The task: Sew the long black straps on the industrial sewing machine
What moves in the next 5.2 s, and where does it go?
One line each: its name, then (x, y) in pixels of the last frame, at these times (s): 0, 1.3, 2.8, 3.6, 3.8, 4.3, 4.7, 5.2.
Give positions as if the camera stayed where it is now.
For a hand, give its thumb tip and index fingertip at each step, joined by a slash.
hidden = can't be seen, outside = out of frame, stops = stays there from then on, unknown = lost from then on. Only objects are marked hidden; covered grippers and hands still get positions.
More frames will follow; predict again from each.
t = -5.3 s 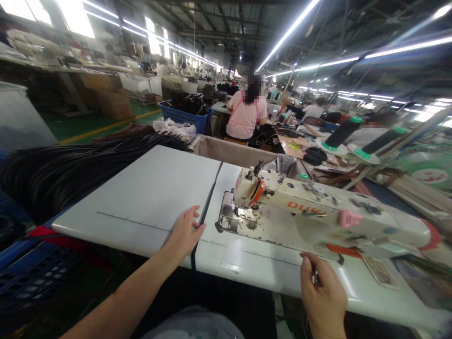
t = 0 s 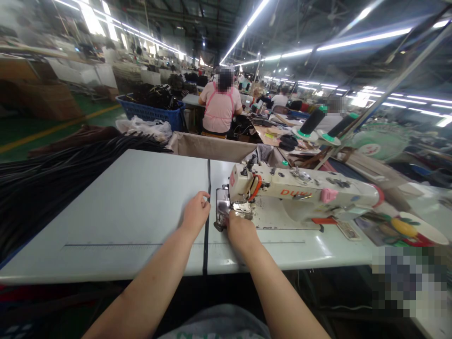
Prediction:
long black strap: (207, 224) (207, 224) (207, 224) (234, 217) (235, 216) (238, 219) (239, 221) (238, 214)
pink-handled thread snips: (227, 213) (295, 203) stops
left hand: (205, 204)/(209, 198) (219, 202)/(221, 203) (207, 189)/(207, 194) (221, 208)/(222, 206) (226, 215)/(226, 206) stops
right hand: (229, 220)/(229, 217) (289, 216)/(292, 216) (220, 273)/(205, 256) (231, 245)/(225, 235) (231, 240)/(226, 232) (232, 254)/(229, 240) (238, 256)/(231, 246) (232, 238)/(227, 227)

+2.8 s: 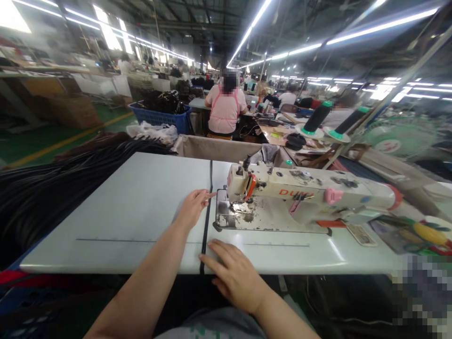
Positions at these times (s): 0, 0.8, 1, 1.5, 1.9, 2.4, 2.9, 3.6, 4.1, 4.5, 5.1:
long black strap: (207, 220) (231, 216) (232, 216) (234, 219) (235, 221) (234, 214) (235, 216) (233, 214) stops
left hand: (206, 189)/(207, 194) (221, 209)/(222, 206) (227, 215)/(227, 206) stops
right hand: (217, 273)/(202, 255) (229, 245)/(224, 235) (230, 241)/(225, 232) (230, 255)/(227, 240) (236, 257)/(229, 246) (230, 238)/(226, 228) (233, 243)/(228, 235) (237, 239)/(230, 229) (234, 238)/(228, 225) stops

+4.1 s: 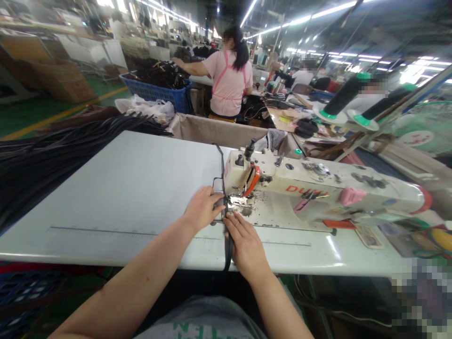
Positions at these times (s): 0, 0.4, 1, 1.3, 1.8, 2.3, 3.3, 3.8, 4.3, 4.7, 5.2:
long black strap: (226, 205) (226, 206) (228, 206) (228, 205) (228, 209) (229, 207) (229, 206) (228, 205) (227, 204) (213, 190) (205, 211)
left hand: (223, 205)/(223, 196) (223, 205)/(225, 196) (225, 207)/(225, 195) (224, 206)/(224, 195) (215, 197)/(216, 199) (210, 195)/(211, 198) (213, 183)/(212, 179) unknown
right hand: (229, 233)/(223, 219) (229, 232)/(224, 218) (229, 233)/(224, 217) (228, 232)/(225, 217) (226, 238)/(224, 227) (227, 234)/(225, 220) (227, 235)/(225, 222) (228, 234)/(224, 220) (232, 233)/(225, 217) (279, 225)/(284, 220) (302, 205)/(294, 207)

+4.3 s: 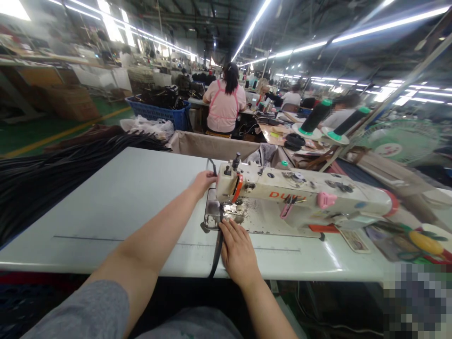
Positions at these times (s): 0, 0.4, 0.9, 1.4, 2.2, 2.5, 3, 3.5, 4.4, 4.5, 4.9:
long black strap: (221, 213) (207, 200) (197, 220) (199, 230) (201, 232) (201, 234) (193, 234) (199, 230) (200, 213) (219, 220) (219, 220)
pink-handled thread snips: (287, 207) (287, 207) (290, 206) (224, 237) (208, 232) (210, 234) (209, 234) (209, 231) (223, 230) (226, 230) (237, 237)
left hand: (222, 175)/(217, 176) (199, 187)/(199, 185) (192, 210)/(194, 203) (198, 228)/(193, 217) (205, 237)/(193, 221) (205, 236)/(193, 221) (199, 229)/(189, 224) (201, 230)/(200, 227) (186, 211)/(184, 208) (160, 196)/(160, 191) (194, 216)/(198, 203)
right hand: (225, 240)/(219, 224) (267, 229)/(272, 225) (284, 209)/(280, 212) (226, 238)/(225, 242) (209, 236)/(208, 240) (211, 235)/(210, 240) (211, 235)/(209, 241) (210, 232)/(208, 240) (223, 231)/(221, 239) (226, 234)/(224, 241) (240, 239)/(235, 242)

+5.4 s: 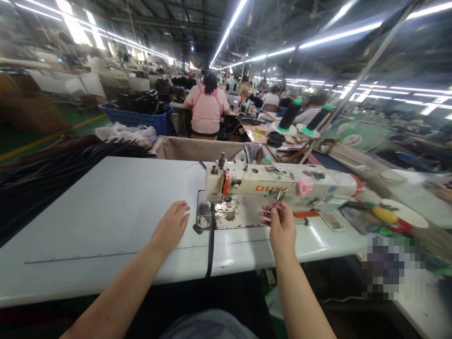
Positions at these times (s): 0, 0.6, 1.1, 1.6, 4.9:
long black strap: (213, 218) (213, 218) (213, 218) (211, 234) (216, 233)
left hand: (187, 214)/(190, 208) (185, 214)/(190, 211) (184, 216)/(192, 213) (183, 217)/(191, 213) (212, 226)/(216, 223)
right hand: (271, 206)/(272, 203) (276, 173)/(277, 163) (210, 306)/(212, 281) (213, 284)/(212, 287) unknown

